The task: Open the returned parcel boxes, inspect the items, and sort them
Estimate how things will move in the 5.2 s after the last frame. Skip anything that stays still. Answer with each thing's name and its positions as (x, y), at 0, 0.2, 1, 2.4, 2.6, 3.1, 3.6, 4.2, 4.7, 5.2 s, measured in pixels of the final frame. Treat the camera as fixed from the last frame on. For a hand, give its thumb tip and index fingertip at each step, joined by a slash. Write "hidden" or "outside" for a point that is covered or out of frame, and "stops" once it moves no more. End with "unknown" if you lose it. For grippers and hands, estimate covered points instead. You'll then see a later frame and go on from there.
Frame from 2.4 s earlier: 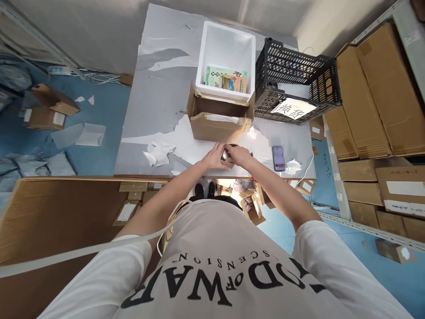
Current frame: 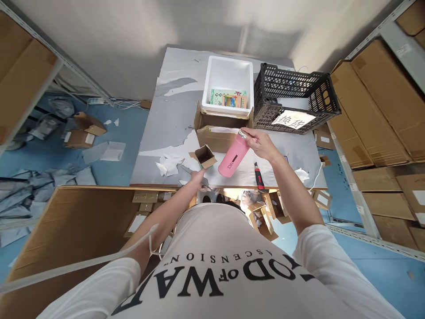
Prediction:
pink thermos bottle: (234, 156) (231, 156) (242, 157) (242, 158) (243, 159) (239, 160) (223, 134) (203, 149) (200, 156) (200, 155)
right hand: (244, 138)/(238, 132) (240, 136)/(233, 131) (253, 134)/(246, 130) (263, 140)/(261, 125) (260, 142)/(254, 131) (250, 147)/(248, 134) (233, 136)/(243, 116) (203, 155)/(204, 142) (201, 162)/(197, 155) (201, 161)/(199, 156)

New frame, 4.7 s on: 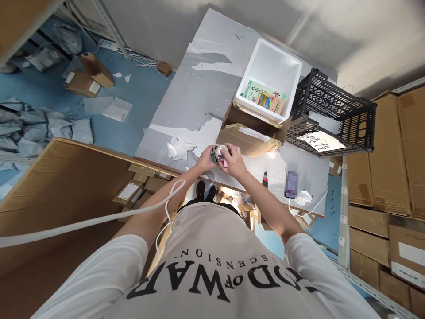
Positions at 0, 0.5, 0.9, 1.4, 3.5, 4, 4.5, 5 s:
small green product box: (216, 155) (218, 154) (217, 154) (218, 155) hidden (312, 112) stops
larger opened cardboard parcel box: (252, 133) (252, 133) (252, 133) (252, 133) (252, 133) (250, 130) (244, 155) (242, 156)
left hand: (219, 164)/(219, 149) (219, 163)/(217, 148) (219, 164)/(214, 148) (218, 163)/(217, 150) (200, 181)/(198, 174) (225, 142)/(219, 134) (220, 148)/(216, 153) (216, 172)/(214, 167)

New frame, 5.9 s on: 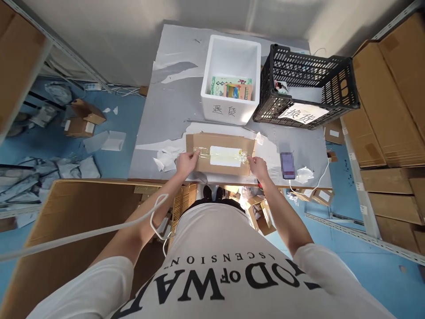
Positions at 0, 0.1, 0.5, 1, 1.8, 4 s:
larger opened cardboard parcel box: (222, 154) (224, 150) (224, 141) (223, 140) (222, 141) (231, 142)
red and black utility knife: (259, 176) (259, 176) (259, 176) (264, 138) (212, 131) hidden
left hand: (199, 151)/(197, 160) (201, 144)/(198, 154) (213, 145)/(201, 141) (216, 157)/(215, 147) (217, 158)/(216, 146) unknown
right hand: (249, 156)/(252, 167) (249, 151)/(251, 161) (255, 144)/(253, 151) (261, 145)/(262, 133) (216, 137)/(208, 133) (259, 150)/(258, 148)

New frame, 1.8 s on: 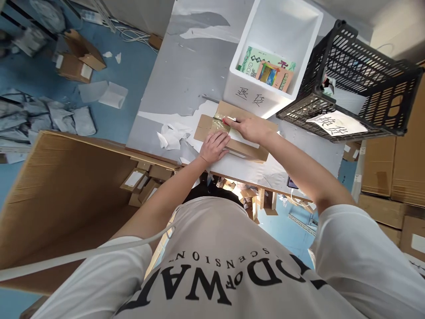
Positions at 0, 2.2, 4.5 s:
red and black utility knife: (232, 120) hidden (276, 173)
right hand: (235, 128)/(226, 120) (276, 154)/(274, 151) (280, 194)/(287, 190)

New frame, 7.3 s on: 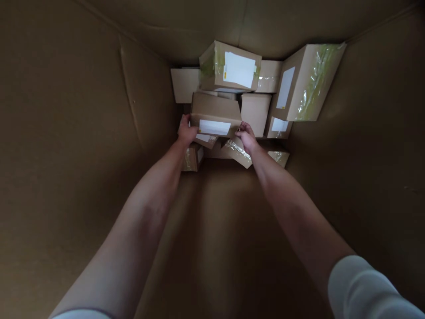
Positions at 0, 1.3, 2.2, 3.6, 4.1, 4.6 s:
taped cardboard parcel with white label: (215, 116) (243, 126) hidden outside outside outside
left hand: (197, 127)/(193, 116) (198, 120)/(211, 126) unknown
right hand: (236, 131)/(237, 122) (292, 127)/(269, 121) unknown

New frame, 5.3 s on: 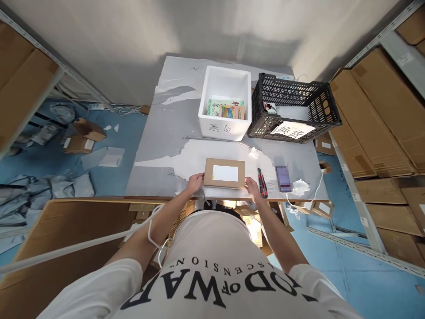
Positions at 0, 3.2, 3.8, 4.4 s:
red and black utility knife: (262, 183) (262, 183) (261, 176) (222, 163)
left hand: (204, 177)/(205, 178) (205, 176)/(206, 174) (211, 175)/(206, 174) (216, 184)/(221, 176)

